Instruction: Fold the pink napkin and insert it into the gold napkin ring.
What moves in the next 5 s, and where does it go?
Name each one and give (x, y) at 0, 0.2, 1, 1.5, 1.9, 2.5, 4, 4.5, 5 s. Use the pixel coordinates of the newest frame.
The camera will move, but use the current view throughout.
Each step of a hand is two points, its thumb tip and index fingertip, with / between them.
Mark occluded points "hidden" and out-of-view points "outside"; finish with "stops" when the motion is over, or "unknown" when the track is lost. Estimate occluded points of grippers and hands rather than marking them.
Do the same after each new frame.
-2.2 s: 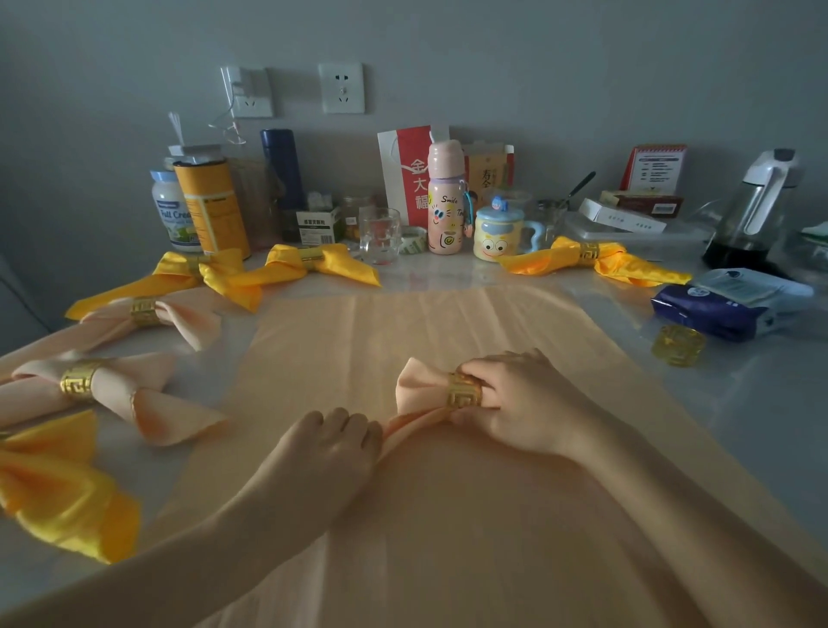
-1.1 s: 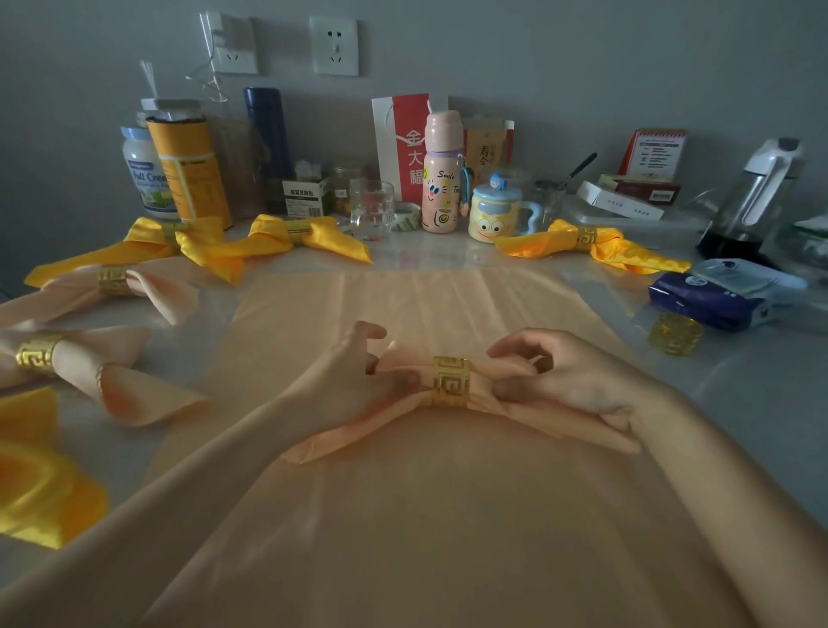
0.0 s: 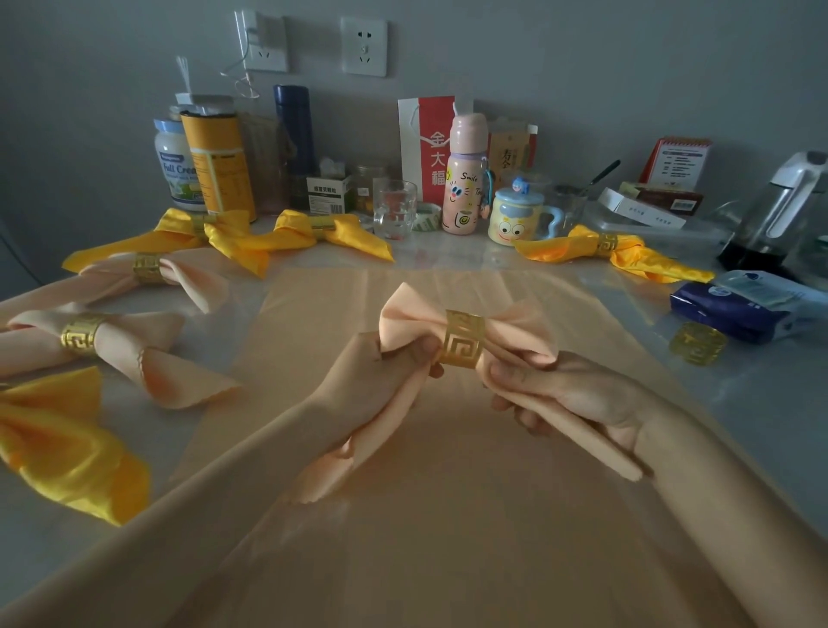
pink napkin bow: (433, 330) (419, 334) (424, 325) (477, 307) (439, 217) (432, 218) (452, 235) stops
gold napkin ring: (462, 339) (449, 342) (457, 330) (509, 308) (463, 221) (449, 218) (466, 235) stops
pink cloth napkin: (453, 440) (453, 440) (453, 440) (453, 440) (453, 440) (453, 440) (543, 536) (478, 472) (474, 400)
left hand: (436, 334)/(440, 360) (426, 327)/(430, 377) (458, 330)/(449, 368) (495, 360)/(490, 343) (420, 286)/(419, 284) (420, 251)/(415, 241) outside unknown
right hand: (487, 375)/(480, 384) (480, 367)/(474, 354) (475, 343)/(447, 342) (512, 310)/(486, 314) (464, 221)/(456, 255) (447, 228)/(465, 224) (633, 528)/(591, 486) (727, 540)/(717, 509) (673, 378)/(649, 350)

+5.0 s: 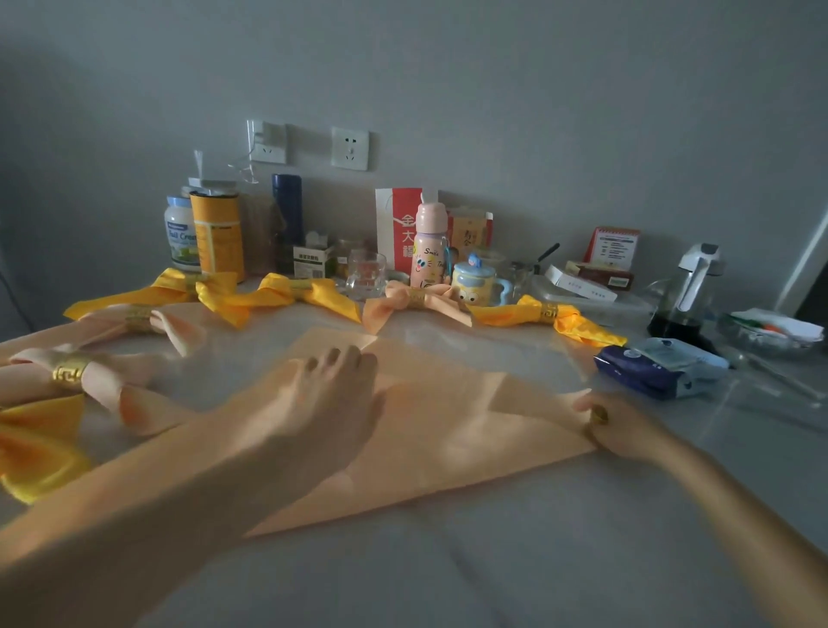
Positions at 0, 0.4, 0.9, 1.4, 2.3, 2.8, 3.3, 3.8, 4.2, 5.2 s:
pink cloth napkin: (401, 434) (390, 414) (424, 446) (426, 469) hidden hidden (413, 477) (416, 461) (417, 447) (425, 460)
left hand: (376, 391)/(364, 365) (451, 478)/(439, 493) (493, 528)/(516, 526) (349, 410)/(334, 370) unknown
right hand: (589, 426)/(572, 403) (600, 414)/(596, 393) (601, 375)/(596, 369) (524, 515)/(534, 478) unknown

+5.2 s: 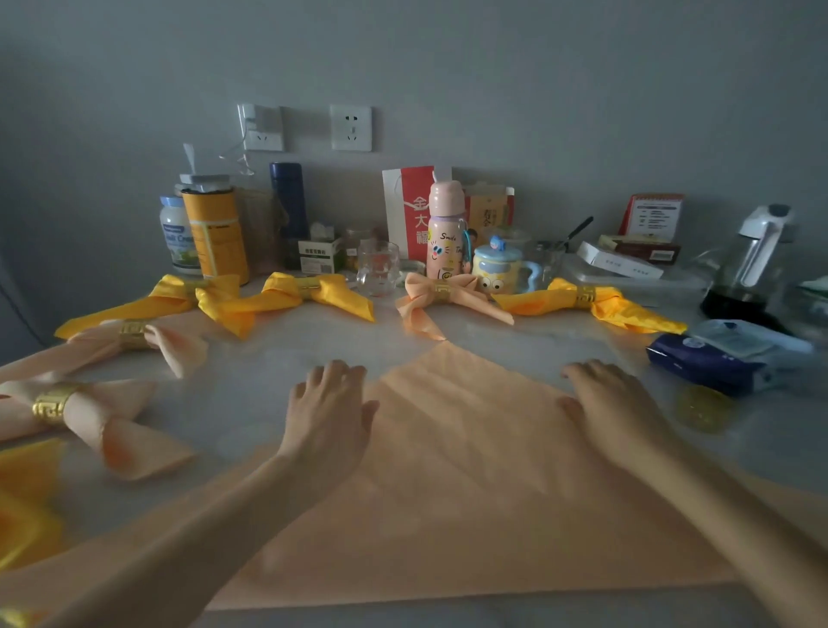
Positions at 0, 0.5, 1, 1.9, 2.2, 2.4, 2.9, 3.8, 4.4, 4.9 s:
pink cloth napkin: (459, 486) (459, 479) (428, 492) (467, 475) (497, 471) (485, 464) (468, 464) (470, 473) (468, 480) (463, 472)
left hand: (376, 393)/(363, 368) (466, 530)/(432, 509) (221, 558)/(165, 498) outside/(452, 475) (540, 581)/(507, 462) (563, 587)/(518, 472) (563, 569)/(502, 462) (413, 391)/(394, 382) (410, 371)/(403, 360) (402, 361)/(413, 360)
right hand: (558, 389)/(562, 373) (507, 521)/(487, 439) (494, 515)/(486, 439) (726, 496)/(714, 446) (678, 498)/(657, 470) (607, 601)/(550, 498) outside/(556, 532) (492, 379)/(509, 377) (514, 384)/(503, 371) (500, 363)/(507, 375)

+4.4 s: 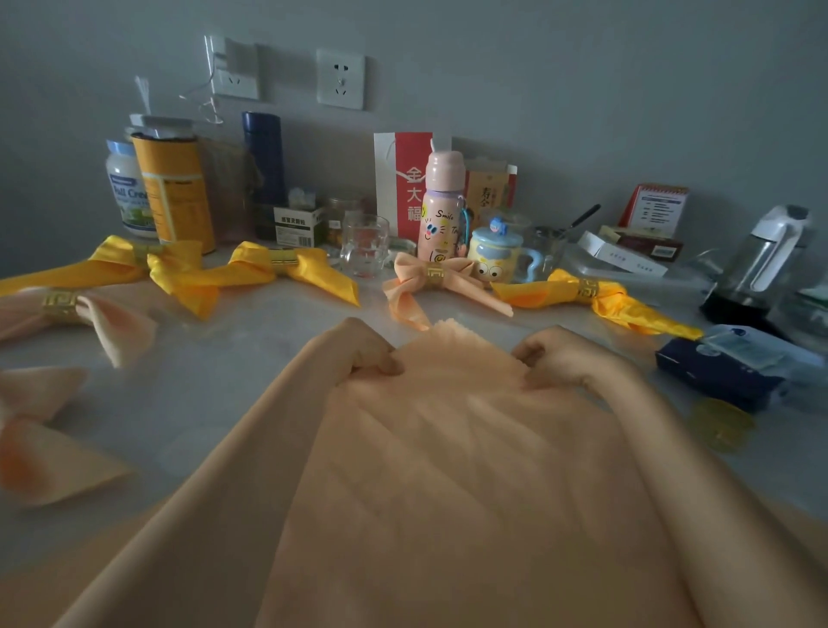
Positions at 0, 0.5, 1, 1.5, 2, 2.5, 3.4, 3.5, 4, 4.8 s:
pink cloth napkin: (459, 492) (453, 483) (461, 503) (463, 513) (467, 507) (463, 513) (473, 530) (474, 532) (471, 520) (483, 537)
left hand: (398, 366)/(390, 352) (390, 354)/(402, 353) (402, 371)/(417, 358) (403, 371)/(420, 376) (434, 381)/(421, 364) (421, 379)/(425, 370) (447, 422)/(417, 422) (449, 426)/(417, 422) (422, 432)/(408, 380) (403, 494)/(414, 446)
right hand: (515, 386)/(503, 371) (500, 362)/(507, 375) (519, 375)/(502, 374) (511, 371)/(488, 378) (487, 384)/(466, 384) (485, 390)/(484, 384) (452, 419)/(450, 413) (452, 436)/(446, 428) (504, 434)/(484, 394) (570, 467)/(542, 457)

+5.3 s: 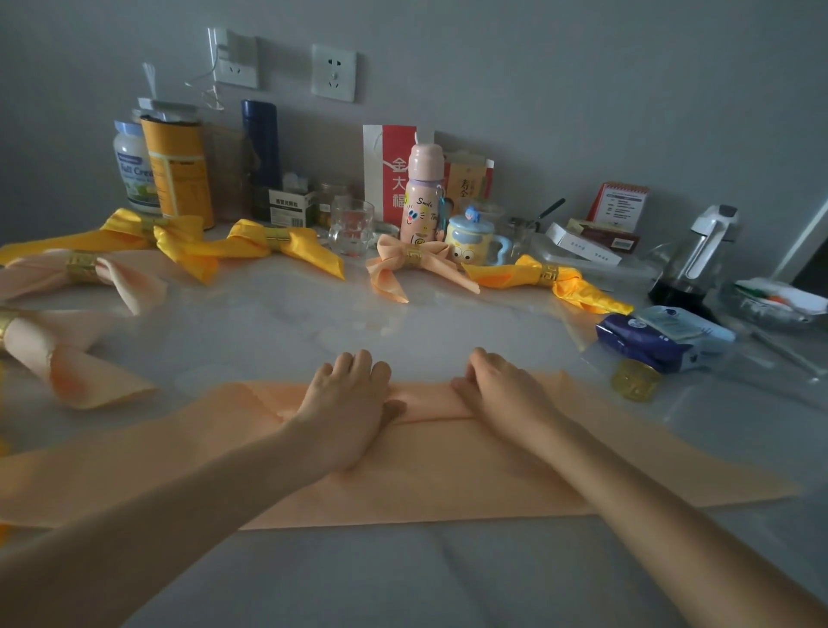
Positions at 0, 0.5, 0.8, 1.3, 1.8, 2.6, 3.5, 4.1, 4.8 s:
pink cloth napkin: (427, 453) (430, 453) (426, 451) (423, 452) (426, 450) (425, 452) (441, 475) (414, 485) (361, 485)
left hand: (409, 393)/(384, 366) (324, 429)/(364, 419) (361, 419)/(375, 416) (375, 403)/(403, 395) (378, 401)/(384, 365) (374, 417)/(376, 412) (334, 479)/(376, 472) (407, 450)/(381, 462) (267, 502)/(240, 414)
right hand: (453, 375)/(464, 375) (470, 399)/(485, 399) (457, 411)/(464, 391) (488, 405)/(471, 402) (478, 407)/(471, 379) (516, 412)/(505, 414) (538, 464)/(512, 459) (417, 453)/(411, 425) (401, 470)/(408, 410)

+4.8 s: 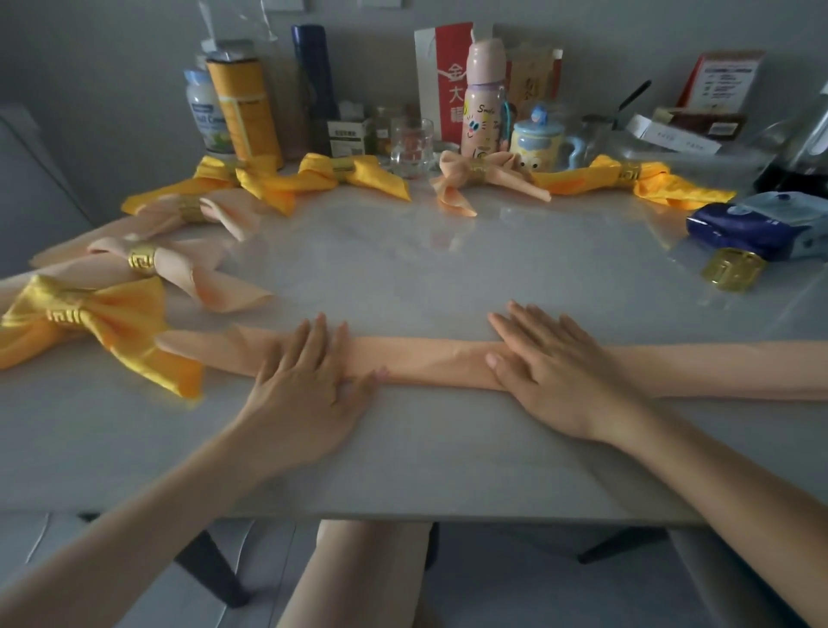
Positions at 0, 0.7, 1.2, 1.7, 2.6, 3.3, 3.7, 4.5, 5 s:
pink cloth napkin: (453, 364) (508, 368) (544, 366) (543, 369) (557, 295) (508, 285) (470, 315) (424, 286) (426, 343)
left hand: (383, 364)/(343, 312) (512, 344)/(496, 307) (533, 361)/(501, 311) (521, 362)/(512, 341) (536, 297)/(523, 304) (514, 294)/(504, 294) (519, 286)/(517, 282) unknown
right hand: (488, 352)/(488, 306) (515, 344)/(522, 301) (697, 335)/(690, 288) (658, 388)/(663, 374) (667, 314)/(675, 304) (409, 331)/(423, 299) (515, 303)/(511, 290) (466, 299)/(461, 300) (477, 262)/(478, 319)

